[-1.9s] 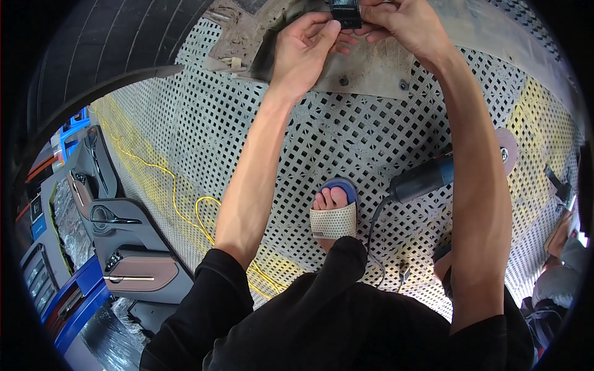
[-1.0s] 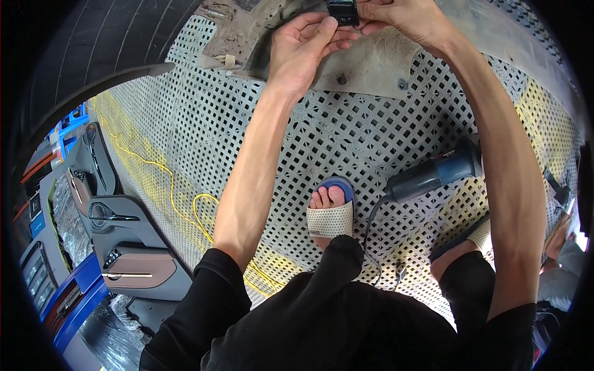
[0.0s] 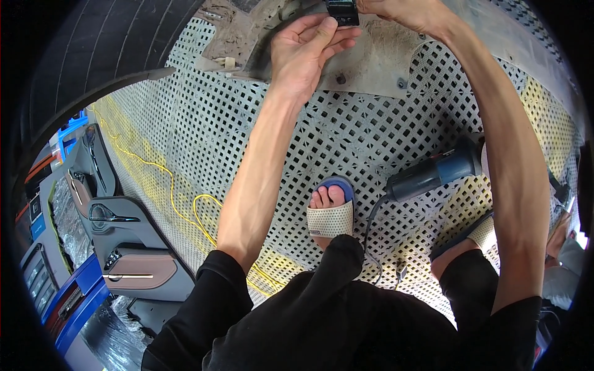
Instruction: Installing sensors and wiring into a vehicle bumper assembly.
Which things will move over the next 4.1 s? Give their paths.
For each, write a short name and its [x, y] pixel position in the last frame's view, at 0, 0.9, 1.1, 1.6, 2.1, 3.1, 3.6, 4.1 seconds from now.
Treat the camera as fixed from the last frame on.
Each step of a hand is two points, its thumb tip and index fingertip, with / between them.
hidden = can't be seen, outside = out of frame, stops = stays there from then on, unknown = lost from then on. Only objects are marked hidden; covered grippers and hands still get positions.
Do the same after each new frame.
left hand: [331, 19]/[339, 17] [329, 22]/[332, 20] [340, 26]/[335, 19] [340, 29]/[335, 20] [342, 32]/[335, 21] [346, 31]/[331, 24] [336, 35]/[339, 34] [333, 20]/[335, 29]
right hand: [364, 3]/[360, 5] [354, 13]/[348, 10] [351, 9]/[339, 6] [353, 12]/[348, 8] [355, 11]/[351, 7] [352, 12]/[345, 8] [354, 13]/[349, 9] [351, 8]/[347, 4]

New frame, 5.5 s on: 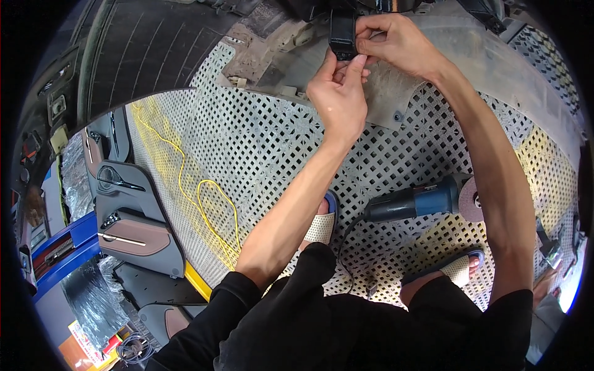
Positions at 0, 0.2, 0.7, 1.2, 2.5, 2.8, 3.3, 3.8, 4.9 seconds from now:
left hand: [361, 57]/[358, 51] [360, 57]/[357, 49] [361, 62]/[359, 51] [344, 56]/[344, 52] [317, 61]/[314, 60] [318, 60]/[315, 59] [354, 70]/[347, 60] [339, 64]/[345, 56] [340, 63]/[345, 56]
right hand: [357, 44]/[350, 38] [358, 43]/[350, 38] [362, 45]/[355, 40] [358, 48]/[351, 40] [350, 49]/[342, 56] [352, 50]/[348, 50] [420, 63]/[412, 60] [370, 77]/[365, 73] [351, 67]/[347, 69]

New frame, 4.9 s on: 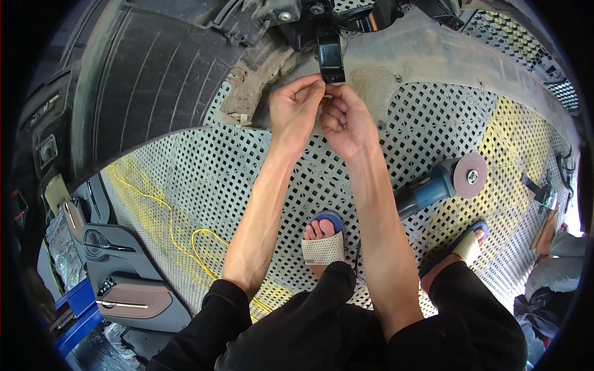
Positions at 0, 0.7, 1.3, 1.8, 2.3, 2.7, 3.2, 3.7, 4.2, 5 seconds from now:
left hand: [325, 85]/[327, 78] [320, 81]/[327, 78] [322, 82]/[329, 81] [317, 79]/[327, 80] [331, 79]/[328, 83] [328, 82]/[321, 80] [319, 79]/[315, 73] [316, 86]/[315, 81] [309, 103]/[308, 89] [322, 76]/[314, 63]
right hand: [334, 88]/[330, 90] [336, 92]/[331, 87] [334, 87]/[333, 85] [329, 86]/[331, 88] [325, 96]/[325, 87] [335, 89]/[329, 84] [329, 88]/[328, 83] [341, 89]/[337, 85] [359, 104]/[350, 100] [344, 74]/[343, 64]

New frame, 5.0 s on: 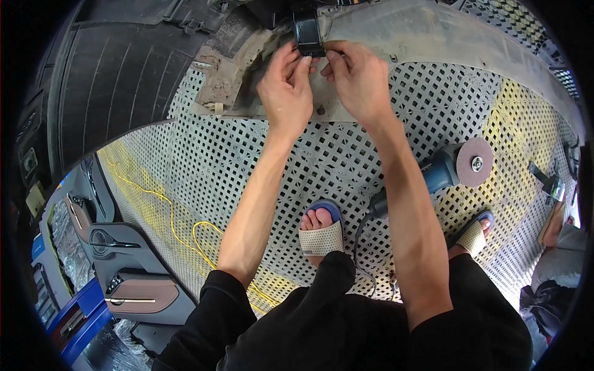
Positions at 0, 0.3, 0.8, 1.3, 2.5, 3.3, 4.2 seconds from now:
left hand: [307, 60]/[298, 47] [304, 61]/[297, 50] [305, 57]/[299, 45] [303, 51]/[291, 35] [301, 55]/[295, 42] [306, 53]/[299, 44] [310, 52]/[311, 44]
right hand: [330, 56]/[329, 46] [326, 62]/[324, 38] [322, 54]/[319, 34] [323, 52]/[320, 32] [318, 43]/[337, 14] [317, 24]/[318, 46] [313, 29]/[312, 43]

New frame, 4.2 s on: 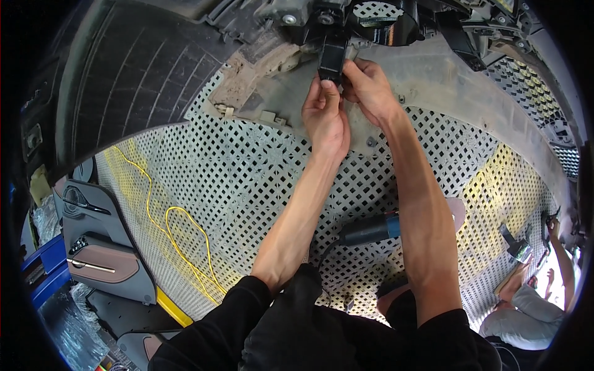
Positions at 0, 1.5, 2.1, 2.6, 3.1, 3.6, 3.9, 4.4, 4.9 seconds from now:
small black screw: hidden [337, 104] [327, 86] [329, 79] hidden hidden hidden hidden hidden
right hand: [339, 59]/[333, 71] [341, 111]/[335, 103] [328, 93]/[330, 88] [327, 88]/[331, 85] [331, 82]/[331, 87] [333, 82]/[320, 91] [338, 83]/[322, 89] [332, 80]/[322, 92] [334, 80]/[323, 92]

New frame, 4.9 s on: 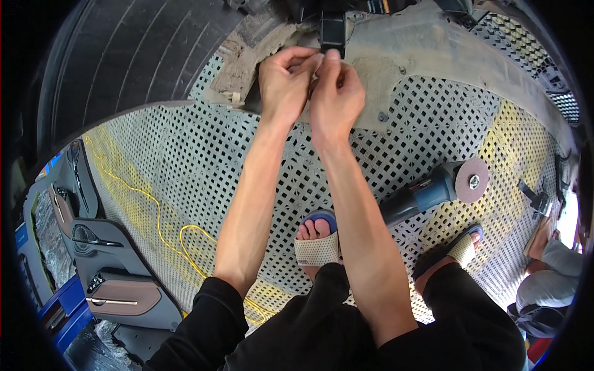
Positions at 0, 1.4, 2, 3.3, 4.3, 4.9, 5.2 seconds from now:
small black screw: hidden hidden hidden hidden [570, 206] [562, 190] [566, 165]
left hand: [319, 58]/[322, 56] [293, 130]/[294, 114] [296, 169]/[294, 154] [546, 171]/[542, 163] [569, 203]/[571, 198] [554, 171]/[554, 148] [522, 122]/[512, 110]
right hand: [336, 57]/[326, 72] [327, 58]/[311, 68] [332, 65]/[322, 73] [570, 179]/[570, 179] [565, 212]/[573, 207] [563, 197]/[563, 192] [567, 171]/[566, 166]

